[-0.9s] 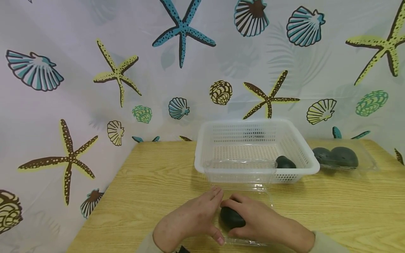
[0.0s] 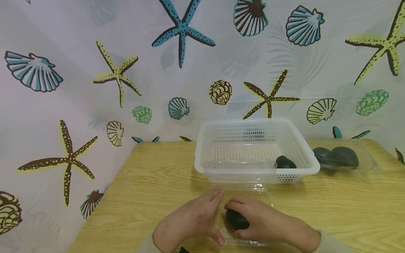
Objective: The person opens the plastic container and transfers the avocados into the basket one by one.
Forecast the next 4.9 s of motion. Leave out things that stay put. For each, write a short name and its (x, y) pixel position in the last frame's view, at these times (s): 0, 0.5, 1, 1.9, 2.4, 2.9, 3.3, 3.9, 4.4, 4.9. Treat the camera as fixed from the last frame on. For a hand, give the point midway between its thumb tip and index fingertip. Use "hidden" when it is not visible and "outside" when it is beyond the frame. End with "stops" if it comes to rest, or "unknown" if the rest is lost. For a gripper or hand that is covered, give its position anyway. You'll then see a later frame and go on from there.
dark green avocado: (237, 219) (245, 215) (254, 212) (267, 206) (279, 202) (286, 196) (290, 193) (295, 186) (297, 177) (294, 166)
right hand: (228, 217) (235, 212) (243, 209) (252, 203) (262, 198) (268, 193) (272, 190) (276, 183) (279, 174) (277, 164)

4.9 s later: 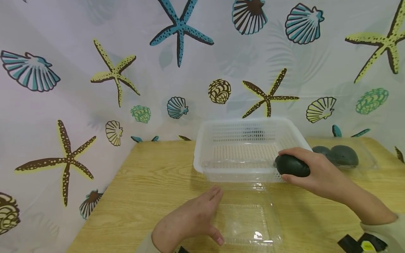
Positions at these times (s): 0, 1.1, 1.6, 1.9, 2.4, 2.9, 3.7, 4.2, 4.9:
dark green avocado: (293, 166) (280, 153) (277, 152) (274, 153) (271, 156) (267, 160) (260, 165) stops
right hand: (276, 163) (268, 150) (266, 149) (264, 151) (260, 155) (257, 156) (261, 152) (268, 154) (277, 171)

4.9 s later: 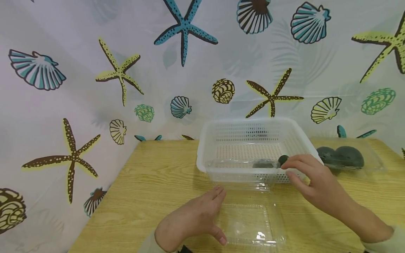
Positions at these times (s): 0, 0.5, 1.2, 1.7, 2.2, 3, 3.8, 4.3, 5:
open clear plastic clamshell container: (246, 202) (246, 202) (246, 202) (244, 202) (238, 201) (226, 201) (207, 200) (199, 199) (184, 197)
right hand: (281, 171) (276, 190) (256, 208) (258, 212) (250, 212) (238, 211) (220, 212) (211, 211) (199, 208)

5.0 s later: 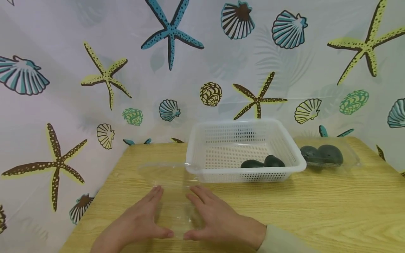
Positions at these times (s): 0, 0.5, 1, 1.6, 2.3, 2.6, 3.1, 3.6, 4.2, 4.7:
open clear plastic clamshell container: (173, 199) (165, 198) (160, 194) (157, 191) (156, 196) stops
left hand: (171, 204) (164, 203) (158, 203) (155, 203) (154, 201) (161, 193) (184, 189) (214, 190) (244, 201) (270, 208)
right hand: (188, 209) (181, 207) (174, 206) (171, 205) (173, 203) (183, 202) (208, 199) (240, 195) (279, 195) (304, 185)

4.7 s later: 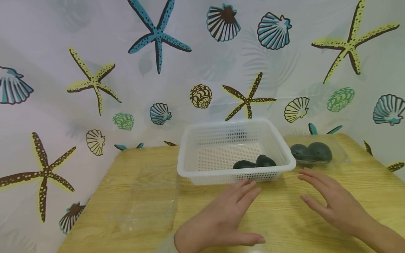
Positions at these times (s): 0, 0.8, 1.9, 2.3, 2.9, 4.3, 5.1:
clear plastic clamshell pack of two avocados: (315, 152) (315, 152) (315, 152) (315, 153) (316, 160) (319, 175) (318, 185)
left hand: (260, 208) (296, 207) (316, 178) (315, 174) (309, 174) (311, 189) (313, 204)
right hand: (294, 183) (313, 162) (313, 146) (312, 152) (316, 162) unknown

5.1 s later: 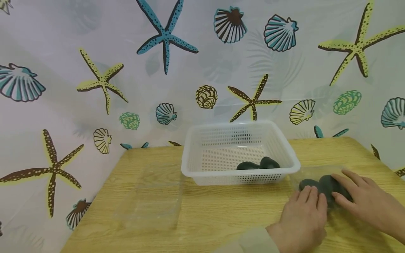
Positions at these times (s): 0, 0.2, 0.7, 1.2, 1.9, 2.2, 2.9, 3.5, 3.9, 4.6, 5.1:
clear plastic clamshell pack of two avocados: (324, 187) (324, 189) (324, 195) (318, 202) (298, 207) (290, 208) (270, 211) (255, 212) stops
left hand: (319, 207) (320, 208) (323, 219) (314, 216) (292, 220) (285, 224) (270, 223) (257, 214) (257, 214) (256, 213) (253, 214)
right hand: (327, 183) (327, 184) (326, 187) (318, 193) (299, 201) (291, 202) (272, 205) (266, 211) (266, 212) (276, 203) (278, 203)

